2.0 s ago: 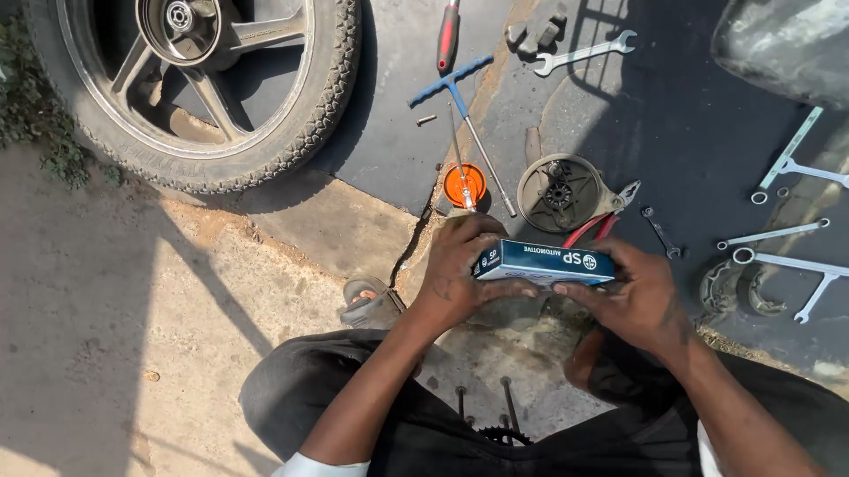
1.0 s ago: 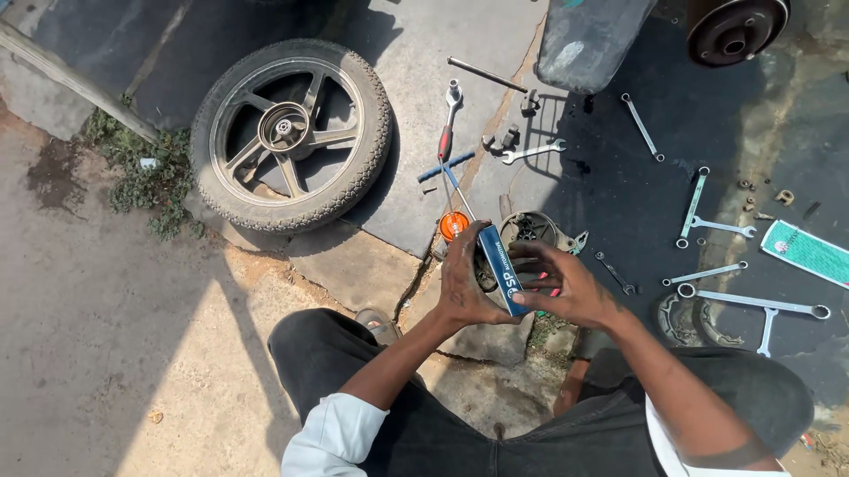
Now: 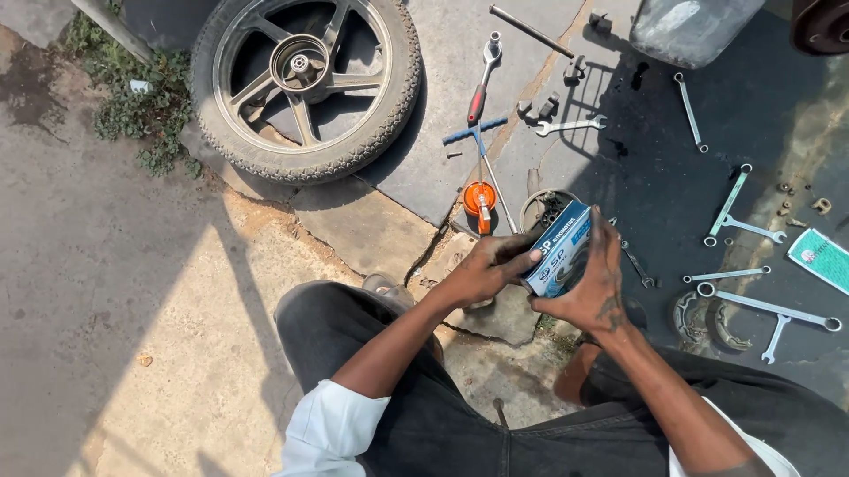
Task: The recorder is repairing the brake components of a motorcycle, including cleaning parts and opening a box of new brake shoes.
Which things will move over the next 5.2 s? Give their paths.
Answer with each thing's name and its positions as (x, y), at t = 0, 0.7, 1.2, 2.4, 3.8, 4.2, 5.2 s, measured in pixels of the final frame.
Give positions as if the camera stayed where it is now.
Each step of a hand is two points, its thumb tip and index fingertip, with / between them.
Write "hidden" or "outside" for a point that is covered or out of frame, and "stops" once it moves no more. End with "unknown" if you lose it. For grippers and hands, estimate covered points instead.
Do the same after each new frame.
blue and white brake shoe box: (558, 248) (524, 255) (539, 256) (554, 250) (512, 260) (514, 257) (510, 270)
left hand: (544, 274)/(542, 232) (565, 281)/(505, 211) (577, 302)/(520, 205) (570, 301)/(547, 195) (538, 304)/(553, 213) (539, 306)/(557, 213) (525, 310)/(553, 221)
right hand: (532, 301)/(600, 208) (531, 286)/(552, 262) (525, 305)/(564, 275) (654, 265)/(664, 260) (563, 269)/(563, 257) (567, 269)/(564, 259) (546, 278)/(560, 287)

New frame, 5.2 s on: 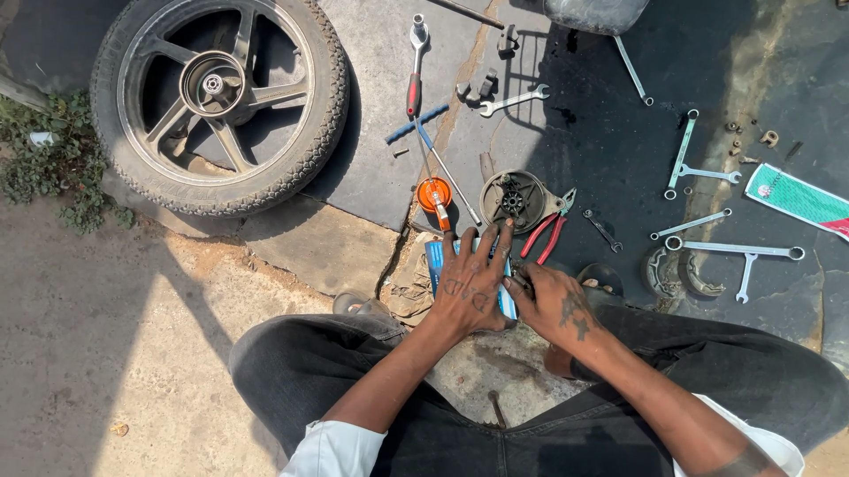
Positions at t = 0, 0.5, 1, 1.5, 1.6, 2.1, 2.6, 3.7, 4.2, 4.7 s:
blue and white brake shoe box: (471, 278) (499, 286) (491, 274) (478, 251) (488, 258) (498, 272) (498, 277) (489, 279) (488, 286) (473, 283)
thin dark metal blade: (515, 274) (528, 265) (542, 255) (557, 244) (556, 249) (539, 271) (539, 264) (570, 238) (615, 257) hidden
left hand: (492, 315)/(505, 223) (503, 349)/(526, 232) (486, 330)/(530, 234) (479, 306)/(482, 191) (491, 311)/(510, 212) (498, 331)/(537, 235) (508, 333)/(531, 227) (498, 332)/(507, 233) (489, 333)/(514, 238) (472, 325)/(498, 242)
right hand: (508, 281)/(523, 287) (515, 290)/(523, 305) (504, 282)/(527, 295) (562, 251)/(553, 254) (557, 262)/(546, 248) (534, 285)/(531, 264) (536, 278)/(535, 261) (560, 250)/(556, 239) (615, 250)/(616, 243) (496, 295)/(496, 271)

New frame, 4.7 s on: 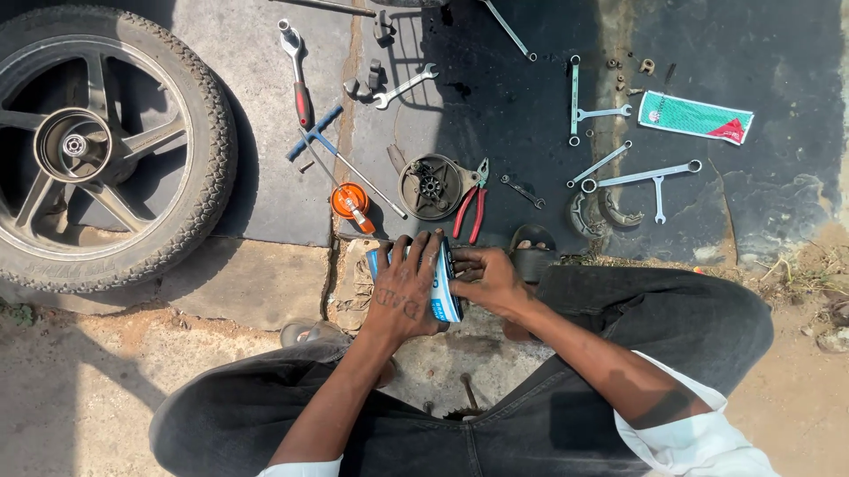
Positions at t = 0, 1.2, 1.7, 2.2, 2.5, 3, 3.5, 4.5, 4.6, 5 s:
blue and white brake shoe box: (424, 278) (461, 262) (501, 291) (295, 201) (449, 186) hidden hidden hidden hidden hidden
clear plastic bag: hidden hidden hidden (478, 249) (481, 246) (543, 219) (468, 244) (455, 249) (456, 248) (451, 268)
new silver brake shoe: hidden hidden hidden (477, 273) (477, 273) (527, 246) (460, 267) (447, 257) (449, 256) (440, 281)
new silver brake shoe: hidden hidden hidden (477, 246) (480, 244) (543, 216) (467, 241) (459, 245) (461, 244) (455, 266)
left hand: (434, 321)/(436, 232) (447, 318)/(432, 203) (509, 368)/(488, 243) (341, 224)/(222, 192) (465, 196)/(401, 191) (470, 210)/(501, 207) (457, 252)/(432, 222) (459, 255)/(435, 244) (460, 255)/(434, 244) (414, 246)/(458, 247)
right hand: (451, 284)/(447, 260) (497, 249)/(483, 241) (491, 232)/(473, 242) (495, 215)/(485, 226) (523, 212)/(505, 207) (594, 209)/(577, 198) (485, 266)/(489, 241) (459, 269)/(473, 250) (459, 269)/(471, 251) (453, 292)/(450, 251)

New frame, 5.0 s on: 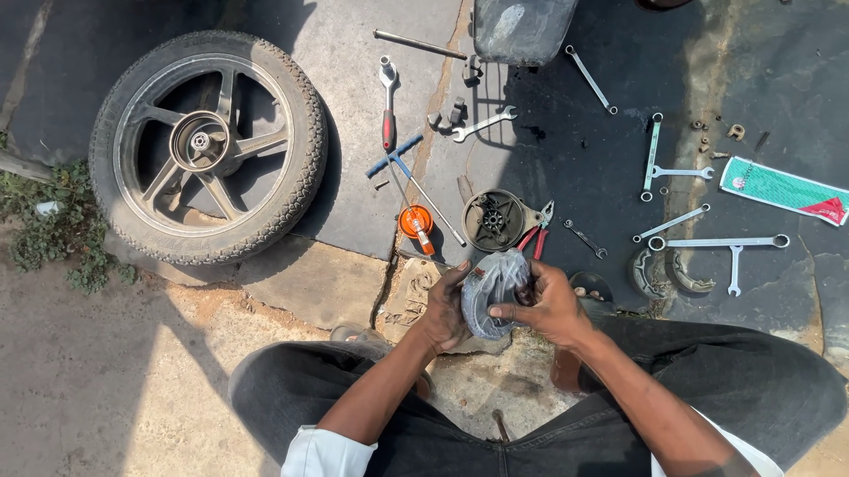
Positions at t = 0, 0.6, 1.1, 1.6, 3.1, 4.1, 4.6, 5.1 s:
clear plastic bag: (495, 291) (499, 304) (498, 292) (516, 302) (508, 257) (539, 376) stops
new silver brake shoe: (483, 302) (490, 311) (490, 302) (509, 319) (476, 335) (547, 328) (489, 310) (551, 318)
new silver brake shoe: (499, 290) (503, 298) (504, 294) (521, 307) (491, 308) (541, 271) (505, 337) (574, 342)
left hand: (464, 265)/(505, 273) (495, 303)/(495, 268) (489, 293)/(488, 280) (509, 292)/(514, 283) (471, 276)/(507, 291) (513, 358)/(510, 318) (511, 306)/(503, 291) (578, 331)/(556, 302)
right hand: (493, 314)/(497, 276) (499, 324)/(512, 299) (501, 302)/(512, 300) (534, 271)/(535, 275) (486, 360)/(483, 286) (546, 258)/(560, 242) (499, 271)/(505, 265) (590, 281)/(578, 299)

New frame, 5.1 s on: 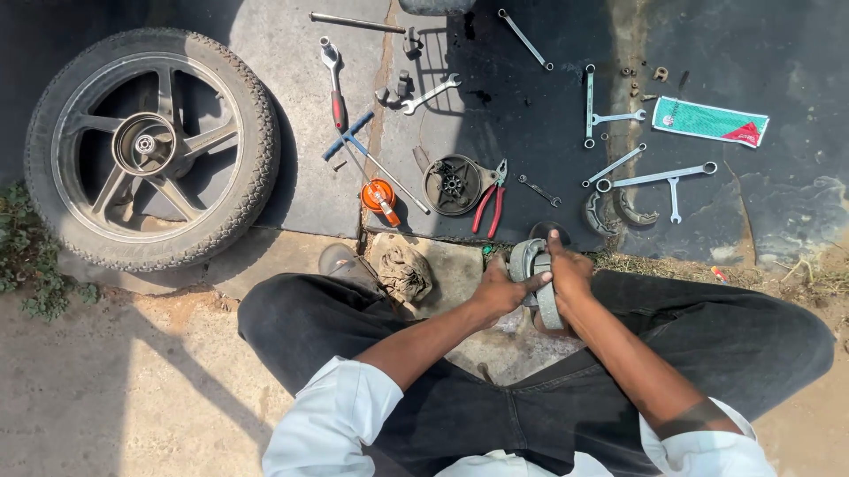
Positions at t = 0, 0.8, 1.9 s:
new silver brake shoe: (523, 269) (486, 261) (492, 239)
new silver brake shoe: (547, 291) (555, 270) (526, 244)
left hand: (548, 275)/(525, 255) (488, 243)/(487, 240) (499, 237)/(493, 237)
right hand: (553, 233)/(544, 252) (557, 227)/(539, 221) (514, 201)/(522, 202)

